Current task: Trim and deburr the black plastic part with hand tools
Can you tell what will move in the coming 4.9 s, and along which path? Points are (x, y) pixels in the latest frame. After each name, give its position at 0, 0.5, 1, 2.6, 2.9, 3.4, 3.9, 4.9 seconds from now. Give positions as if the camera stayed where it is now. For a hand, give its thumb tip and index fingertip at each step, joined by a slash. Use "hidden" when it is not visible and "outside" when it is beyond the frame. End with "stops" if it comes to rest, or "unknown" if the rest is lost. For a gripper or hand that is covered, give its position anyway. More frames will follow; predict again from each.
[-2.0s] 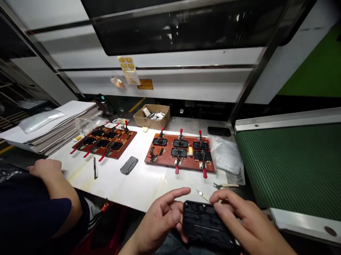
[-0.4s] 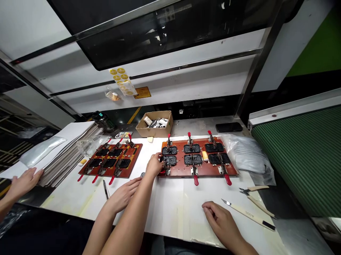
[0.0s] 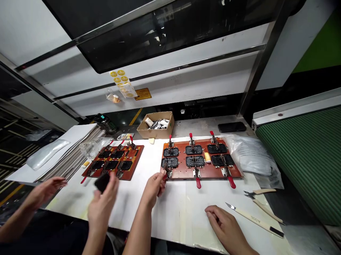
black plastic part: (195, 161) (195, 161) (195, 161) (210, 249) outside outside (189, 251) (178, 223)
cream-handled cutting nippers: (259, 199) (259, 199) (259, 199) (264, 219) outside outside outside (259, 198)
cream-handled craft knife: (255, 220) (255, 220) (255, 220) (255, 220) (255, 220) (255, 220) (255, 220) (234, 220)
red-handled toggle clamp: (197, 175) (197, 175) (192, 169) (199, 171) stops
left hand: (164, 172)/(163, 171) (168, 180)/(168, 192) (167, 181)/(166, 192) outside/(200, 215) outside/(190, 214) outside/(190, 221) unknown
right hand: (208, 213)/(206, 215) (199, 191)/(202, 188) (185, 156)/(194, 159) (271, 232)/(263, 227) outside outside outside (253, 233)/(238, 223)

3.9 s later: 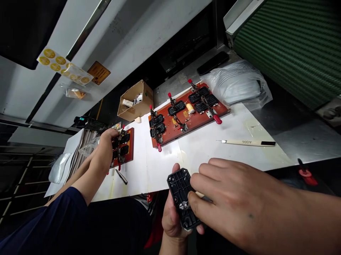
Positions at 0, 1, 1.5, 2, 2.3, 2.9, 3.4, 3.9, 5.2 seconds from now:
black plastic part: (177, 189) (168, 174) (70, 88) (203, 172) (210, 181) (214, 183) (221, 194) (219, 192) (210, 178)
cream-handled cutting nippers: (192, 202) (244, 123) stops
cream-handled craft knife: (247, 142) (226, 151) (225, 163) (223, 180) (222, 194) (222, 193) (230, 156) (243, 166) (230, 188)
right hand: (201, 209)/(206, 210) (240, 154)/(227, 153) unknown

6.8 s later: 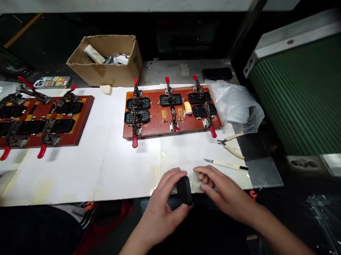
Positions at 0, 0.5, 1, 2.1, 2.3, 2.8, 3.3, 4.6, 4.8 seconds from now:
black plastic part: (184, 191) (171, 168) (179, 168) (180, 168) (180, 168) (179, 167) (181, 167) stops
yellow cylindrical deburring tool: (188, 108) (185, 107) (189, 163) (188, 160) (188, 159) (189, 164) (189, 170) (197, 172) (197, 170)
left hand: (185, 202)/(184, 173) (171, 173)/(166, 152) (189, 183)/(178, 154) (188, 181)/(178, 153) (188, 180)/(178, 153) (188, 180)/(178, 153) (189, 181)/(179, 154) stops
right hand: (201, 183)/(197, 181) (186, 107)/(188, 103) (188, 169)/(184, 161) (181, 160)/(185, 157) (182, 159)/(186, 157) (185, 166)/(186, 164) (191, 172)/(187, 172) (192, 169)/(190, 167) (194, 170)/(191, 168)

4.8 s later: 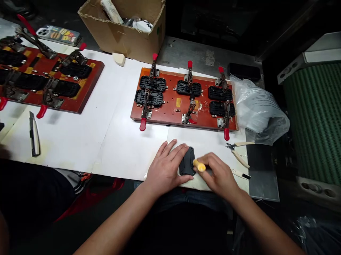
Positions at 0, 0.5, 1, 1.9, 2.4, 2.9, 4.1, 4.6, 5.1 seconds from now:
black plastic part: (187, 161) (187, 162) (188, 161) (187, 161) (189, 179) (137, 214) hidden (193, 200) (156, 176)
yellow cylindrical deburring tool: (200, 166) (194, 161) (206, 169) (203, 103) stops
red air blow gun: (246, 200) (246, 200) (246, 200) (246, 200) (227, 209) (203, 220) (280, 222) (243, 202) (237, 197)
left hand: (191, 177)/(188, 147) (192, 177)/(188, 147) (191, 176)/(188, 147) (185, 168)/(189, 146) (188, 188)/(189, 159) (140, 220)/(136, 192) unknown
right hand: (198, 166)/(197, 164) (191, 160)/(193, 158) (206, 172)/(206, 169) (223, 215)/(221, 227) unknown

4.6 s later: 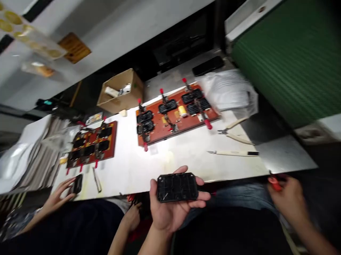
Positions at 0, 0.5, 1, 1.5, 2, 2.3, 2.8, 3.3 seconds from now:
black plastic part: (177, 187) (157, 179) (170, 165) (170, 168) (170, 171) (170, 173) (197, 186) (188, 181)
red air blow gun: (275, 183) (266, 180) stops
small clear plastic bag: hidden hidden hidden hidden (225, 95) (218, 116) (197, 174) (195, 170)
left hand: (152, 177)/(186, 169) (149, 170)/(167, 163) (164, 165)/(165, 160) unknown
right hand: (267, 181)/(275, 180) (254, 165)/(253, 159) (219, 95)/(219, 86) (220, 87)/(225, 87) (223, 95)/(223, 94) (221, 118)/(222, 119) (209, 174)/(208, 180) (207, 187)/(202, 189)

